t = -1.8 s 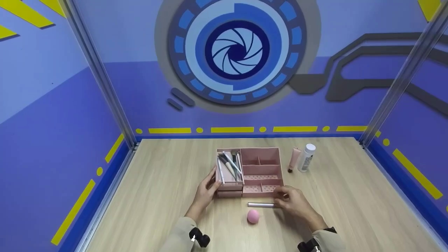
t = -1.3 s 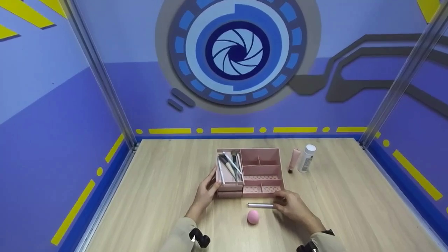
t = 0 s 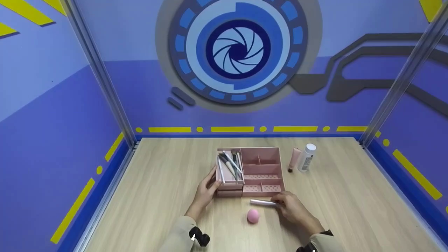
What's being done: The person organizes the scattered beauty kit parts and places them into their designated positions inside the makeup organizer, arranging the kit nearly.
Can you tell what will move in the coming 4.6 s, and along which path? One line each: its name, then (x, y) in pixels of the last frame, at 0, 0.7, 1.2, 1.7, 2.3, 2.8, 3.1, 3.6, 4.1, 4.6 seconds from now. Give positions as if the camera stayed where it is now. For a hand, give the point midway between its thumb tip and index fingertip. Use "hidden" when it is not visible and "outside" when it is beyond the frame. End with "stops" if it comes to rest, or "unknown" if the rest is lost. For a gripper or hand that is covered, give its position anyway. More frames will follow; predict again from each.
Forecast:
white-handled makeup brush: (267, 203) (267, 197) (266, 190) (266, 181) (264, 174) (265, 171) (264, 172) (261, 175) stops
right hand: (275, 205) (276, 198) (276, 192) (275, 183) (274, 175) (273, 173) (273, 174) (270, 172) (273, 173) (272, 177)

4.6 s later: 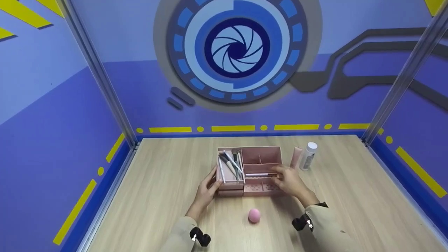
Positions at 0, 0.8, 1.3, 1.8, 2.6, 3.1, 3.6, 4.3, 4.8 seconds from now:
pink makeup sponge: (254, 216) (254, 216) (254, 216) (254, 215) (255, 209) (257, 195) (257, 186) (250, 186) (250, 186)
right hand: (273, 177) (264, 192) (258, 203) (255, 215) (255, 210) (257, 196) (258, 187) (263, 183) (276, 176)

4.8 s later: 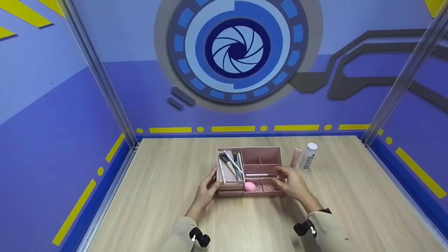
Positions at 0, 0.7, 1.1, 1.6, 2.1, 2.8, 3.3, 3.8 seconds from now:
right hand: (276, 177) (289, 164) (300, 153) (302, 149) (300, 149) (298, 156) stops

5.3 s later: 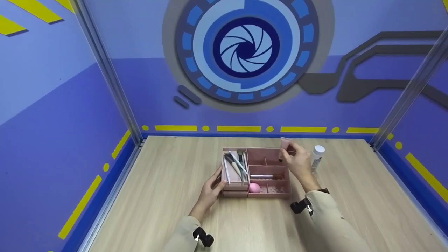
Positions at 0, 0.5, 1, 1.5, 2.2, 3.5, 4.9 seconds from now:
pink cosmetic tube: (283, 148) (275, 150) (268, 153) (266, 157) stops
right hand: (285, 149) (277, 151) (270, 154) (269, 157) (268, 160) (266, 162) (287, 157)

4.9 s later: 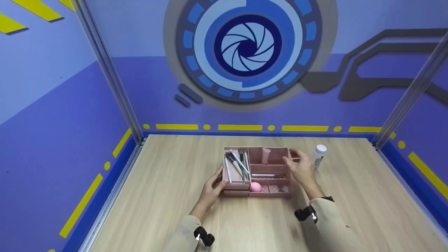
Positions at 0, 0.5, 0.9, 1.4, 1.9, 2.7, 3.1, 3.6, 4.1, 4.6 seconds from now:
white bottle: (317, 157) (317, 157) (317, 158) (318, 158) (317, 158) (317, 158) (317, 159) (316, 158) (310, 152) (305, 150)
right hand: (288, 156) (300, 153) (310, 152) (322, 153) (323, 153) (319, 155) (322, 159) (320, 156) (313, 151) (308, 149)

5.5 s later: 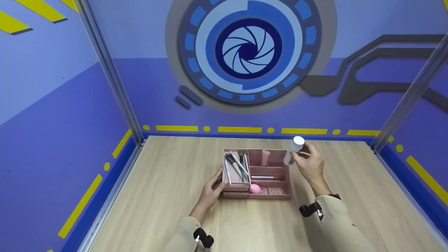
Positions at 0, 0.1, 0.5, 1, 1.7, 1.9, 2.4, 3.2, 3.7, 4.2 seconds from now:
white bottle: (293, 150) (292, 151) (288, 151) (286, 155) (285, 153) (284, 152) (284, 153) (280, 157) stops
right hand: (297, 150) (297, 150) (293, 151) (291, 154) (289, 151) (289, 151) (288, 153) (288, 156) (290, 157) (294, 160)

